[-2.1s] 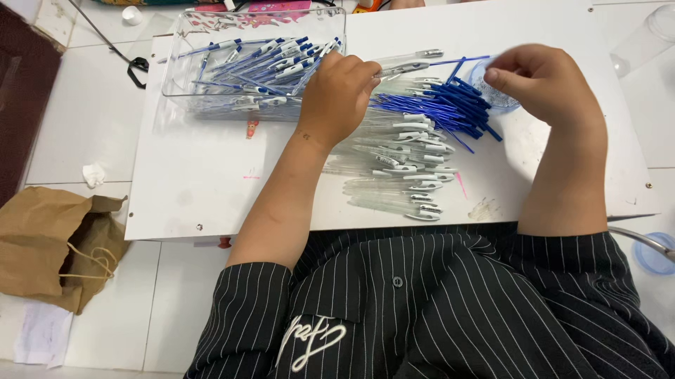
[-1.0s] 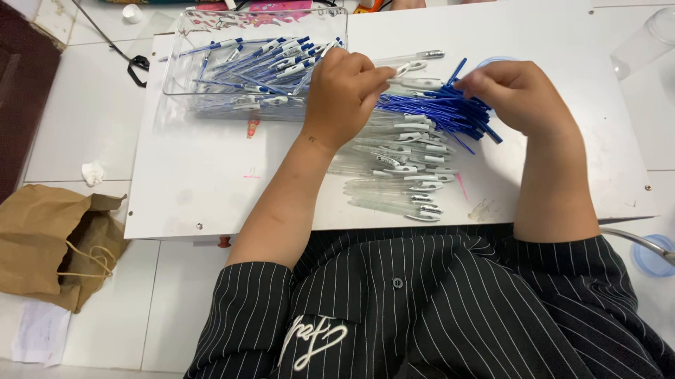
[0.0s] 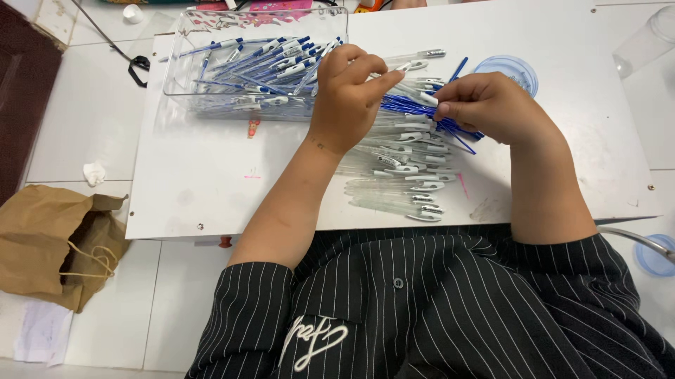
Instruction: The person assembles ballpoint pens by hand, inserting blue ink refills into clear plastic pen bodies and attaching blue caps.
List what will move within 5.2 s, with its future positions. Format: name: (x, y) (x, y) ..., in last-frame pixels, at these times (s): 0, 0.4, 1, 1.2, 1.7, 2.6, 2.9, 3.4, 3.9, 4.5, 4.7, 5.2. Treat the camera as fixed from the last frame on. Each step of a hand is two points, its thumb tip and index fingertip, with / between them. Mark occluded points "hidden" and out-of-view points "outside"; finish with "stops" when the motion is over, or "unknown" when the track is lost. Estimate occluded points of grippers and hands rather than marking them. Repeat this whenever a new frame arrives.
clear pen barrel with white clip: hidden hidden hidden hidden (318, 67) (402, 46) (410, 61) (414, 69) (419, 70) (403, 58) (401, 60) (410, 77)
dark blue pen plunger cap: hidden hidden hidden hidden hidden (458, 29) (467, 54) (470, 65) (475, 67) (479, 78) hidden hidden
thin blue ink refill: hidden hidden hidden hidden hidden (394, 48) (402, 63) (406, 70) (409, 72) (398, 59) (397, 61) (407, 76)
left hand: (389, 73)/(402, 73) (386, 99)/(391, 89) (384, 99)/(376, 82) (320, 50)/(313, 56) (307, 84)/(302, 94) (351, 61)/(360, 68) (377, 67)/(371, 75) (383, 70)/(377, 81) (387, 74)/(378, 89) (369, 62)/(366, 76) (370, 63)/(365, 79) (386, 74)/(385, 78)
right hand: (440, 109)/(432, 107) (491, 69)/(484, 72) (522, 78)/(515, 74) (532, 73)/(523, 81) (510, 76)/(508, 81) (476, 54)/(471, 39) (477, 62)/(466, 62) (475, 65)/(469, 69) (486, 60)/(478, 80) (498, 67)/(492, 88) (488, 88)/(508, 100) (481, 52)/(453, 76)

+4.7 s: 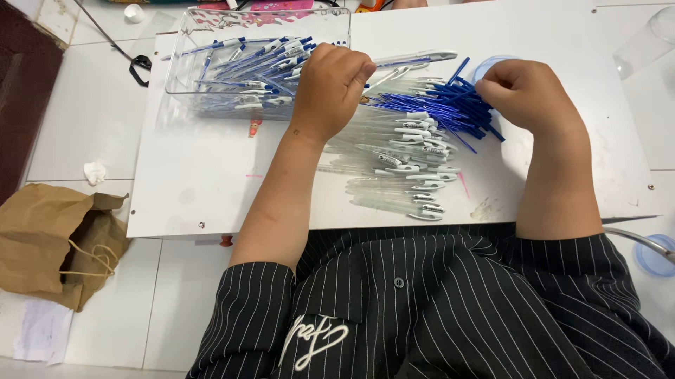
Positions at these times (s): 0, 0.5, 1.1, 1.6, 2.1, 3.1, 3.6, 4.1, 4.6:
clear pen barrel with white clip: (402, 61) (411, 77) (408, 74) (400, 64) (398, 50) (398, 46) (403, 68) (394, 122) hidden
thin blue ink refill: (398, 62) (408, 76) (410, 74) (420, 66) (490, 40) hidden hidden hidden hidden
left hand: (371, 63)/(366, 79) (387, 74)/(386, 79) (386, 74)/(392, 67) (379, 67)/(380, 60) (364, 57)/(368, 51) (360, 54)/(365, 48) (380, 69)/(381, 66) (390, 115)/(391, 117) (388, 125)/(381, 126)
right hand: (488, 89)/(508, 101) (481, 53)/(454, 77) (459, 70)/(445, 82) (465, 72)/(457, 70) (544, 19)/(529, 36) (465, 75)/(466, 82) (466, 70)/(461, 77) (532, 45)/(526, 49) (505, 73)/(506, 75)

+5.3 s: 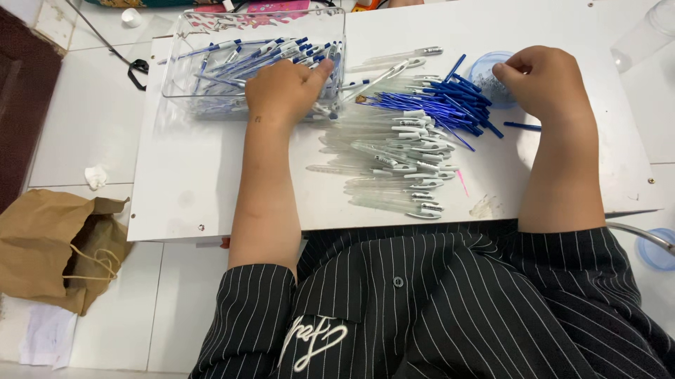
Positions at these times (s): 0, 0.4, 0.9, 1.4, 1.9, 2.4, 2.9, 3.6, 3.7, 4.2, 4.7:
clear pen barrel with white clip: hidden hidden hidden (314, 25) (404, 56) (415, 69) (419, 72) (398, 51) (398, 51) (394, 46) (393, 49)
dark blue pen plunger cap: hidden hidden hidden hidden (463, 48) (473, 64) (478, 66) (514, 39) (508, 41) (525, 30) (530, 30)
thin blue ink refill: hidden hidden hidden hidden (396, 58) (405, 70) (409, 74) (457, 42) (452, 44) (466, 35) (466, 40)
clear pen barrel with white clip: hidden hidden hidden (299, 13) (401, 91) (406, 101) (408, 108) (388, 87) stops
thin blue ink refill: hidden hidden hidden hidden (395, 87) (401, 97) (402, 104) (382, 84) stops
left hand: (329, 60)/(299, 101) (327, 61)/(305, 103) (295, 61)/(289, 81) (281, 23)/(280, 57) (369, 66)/(362, 81) (379, 75)/(372, 84) (382, 80)/(376, 87) (352, 61)/(346, 76) (352, 59)/(347, 77) stops
right hand: (500, 67)/(502, 78) (504, 61)/(519, 51) (522, 55)/(536, 44) (514, 40)/(509, 50) (467, 63)/(462, 50) (474, 57)/(479, 67) (490, 50)/(480, 74) (553, 14)/(537, 55) (542, 19)/(534, 53) (572, 7)/(558, 49) (572, 7)/(559, 25)

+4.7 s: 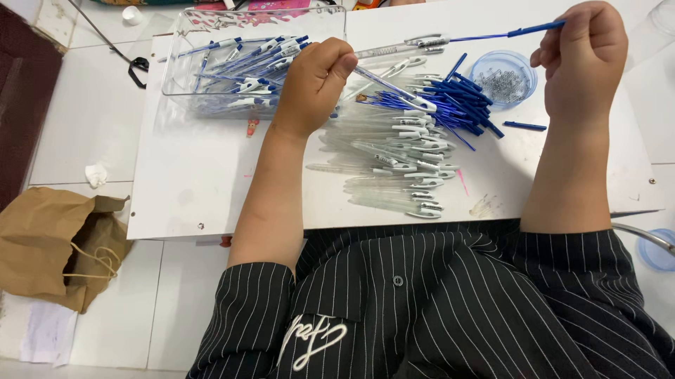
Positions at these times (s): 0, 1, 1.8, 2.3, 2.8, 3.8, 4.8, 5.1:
clear pen barrel with white clip: (397, 47) (391, 43) (383, 42) (387, 52) (382, 48) (410, 73) (397, 67) (391, 55)
dark blue pen plunger cap: (536, 28) (553, 22) (509, 49) hidden hidden hidden hidden hidden
thin blue ink refill: (471, 38) (482, 31) (468, 32) (470, 48) (490, 47) hidden hidden hidden
clear pen barrel with white clip: (388, 85) (382, 83) (378, 86) (382, 94) (377, 87) (403, 107) (402, 94) (396, 85)
thin blue ink refill: (382, 82) (376, 80) (372, 83) (375, 90) (370, 84) (398, 104) (395, 91) (390, 82)
left hand: (352, 54)/(348, 71) (346, 52)/(341, 69) (338, 49)/(337, 70) (344, 55)/(339, 74) (341, 53)/(340, 71) (380, 77)/(367, 96) (368, 63)/(365, 82) (363, 58)/(358, 76)
right hand: (579, 5)/(565, 23) (597, 2)/(582, 23) (541, 33)/(534, 38) (492, 73)/(482, 76) (531, 51)/(524, 56) (462, 54)/(443, 62) (469, 61)/(459, 71) (495, 59)/(495, 59)

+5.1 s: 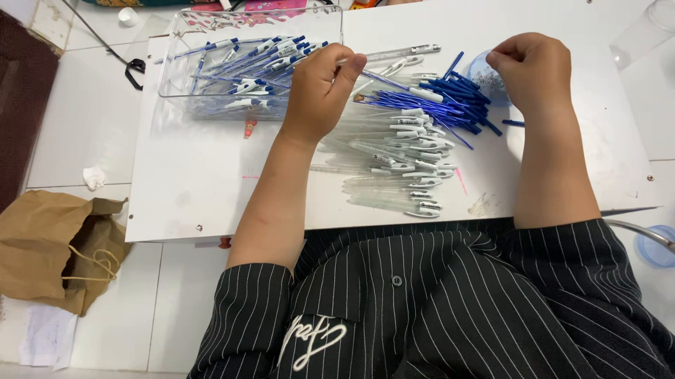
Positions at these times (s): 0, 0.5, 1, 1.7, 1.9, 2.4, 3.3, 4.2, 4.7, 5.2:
clear pen barrel with white clip: (388, 54) (374, 60) hidden hidden hidden hidden hidden hidden hidden hidden
clear pen barrel with white clip: (393, 83) (380, 81) (399, 120) (389, 93) (388, 76) (389, 72) (403, 69) (381, 48) (385, 51) (397, 56)
dark blue pen plunger cap: hidden hidden (436, 151) (437, 115) (440, 90) (440, 87) (462, 69) (498, 46) (513, 35) (485, 43)
thin blue ink refill: (387, 81) (374, 79) (394, 115) (382, 90) (382, 74) (382, 70) (397, 69) (436, 47) (442, 45) (415, 54)
left hand: (360, 57)/(355, 74) (343, 42)/(324, 78) (374, 73)/(358, 106) (349, 51)/(337, 88) (340, 42)/(330, 81) (348, 44)/(342, 79) (358, 54)/(350, 87) (309, 30)/(311, 66) (330, 38)/(334, 69) (348, 57)/(357, 68)
right hand: (492, 57)/(492, 57) (485, 65)/(487, 67) (463, 68)/(463, 66) (435, 104)/(429, 97) (452, 84)/(444, 86) (442, 87)/(441, 92) (473, 66)/(473, 95) (526, 56)/(519, 50) (541, 35)/(534, 25) (520, 35)/(514, 37)

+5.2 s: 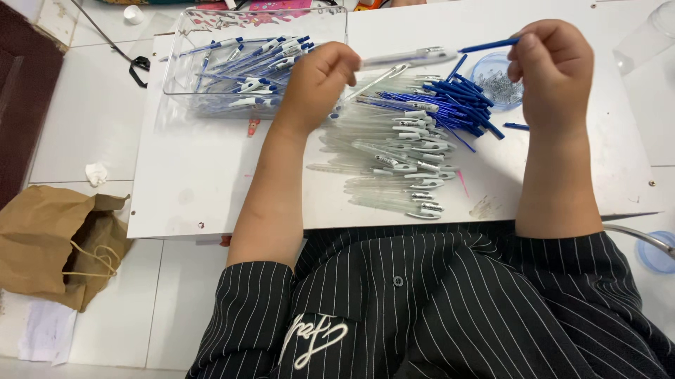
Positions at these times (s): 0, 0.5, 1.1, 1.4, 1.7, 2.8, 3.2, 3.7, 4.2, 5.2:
clear pen barrel with white clip: (401, 58) (410, 95) (399, 85) (406, 87) (402, 86) (388, 82) (387, 79) (394, 75) (391, 72) (381, 72)
dark blue pen plunger cap: (489, 45) (446, 74) (455, 73) (429, 88) (453, 77) hidden hidden hidden hidden hidden
thin blue ink refill: (419, 56) hidden hidden hidden hidden hidden hidden (433, 76) (473, 69) hidden
left hand: (352, 58)/(360, 70) (416, 109)/(417, 84) (398, 97)/(407, 75) (399, 93)/(406, 82) (396, 90)/(404, 76) (397, 81)/(416, 89) (395, 83)/(416, 90) (371, 78)/(396, 70) (369, 75)/(392, 69) (406, 84)/(424, 87)
right hand: (525, 38)/(518, 40) (469, 62)/(466, 63) (480, 59)/(477, 64) (452, 75)/(447, 76) (476, 64)/(470, 66) (417, 114)/(427, 111) (419, 110)/(425, 110) (472, 80)/(460, 83) (517, 66)/(501, 69) (430, 83)/(413, 99)

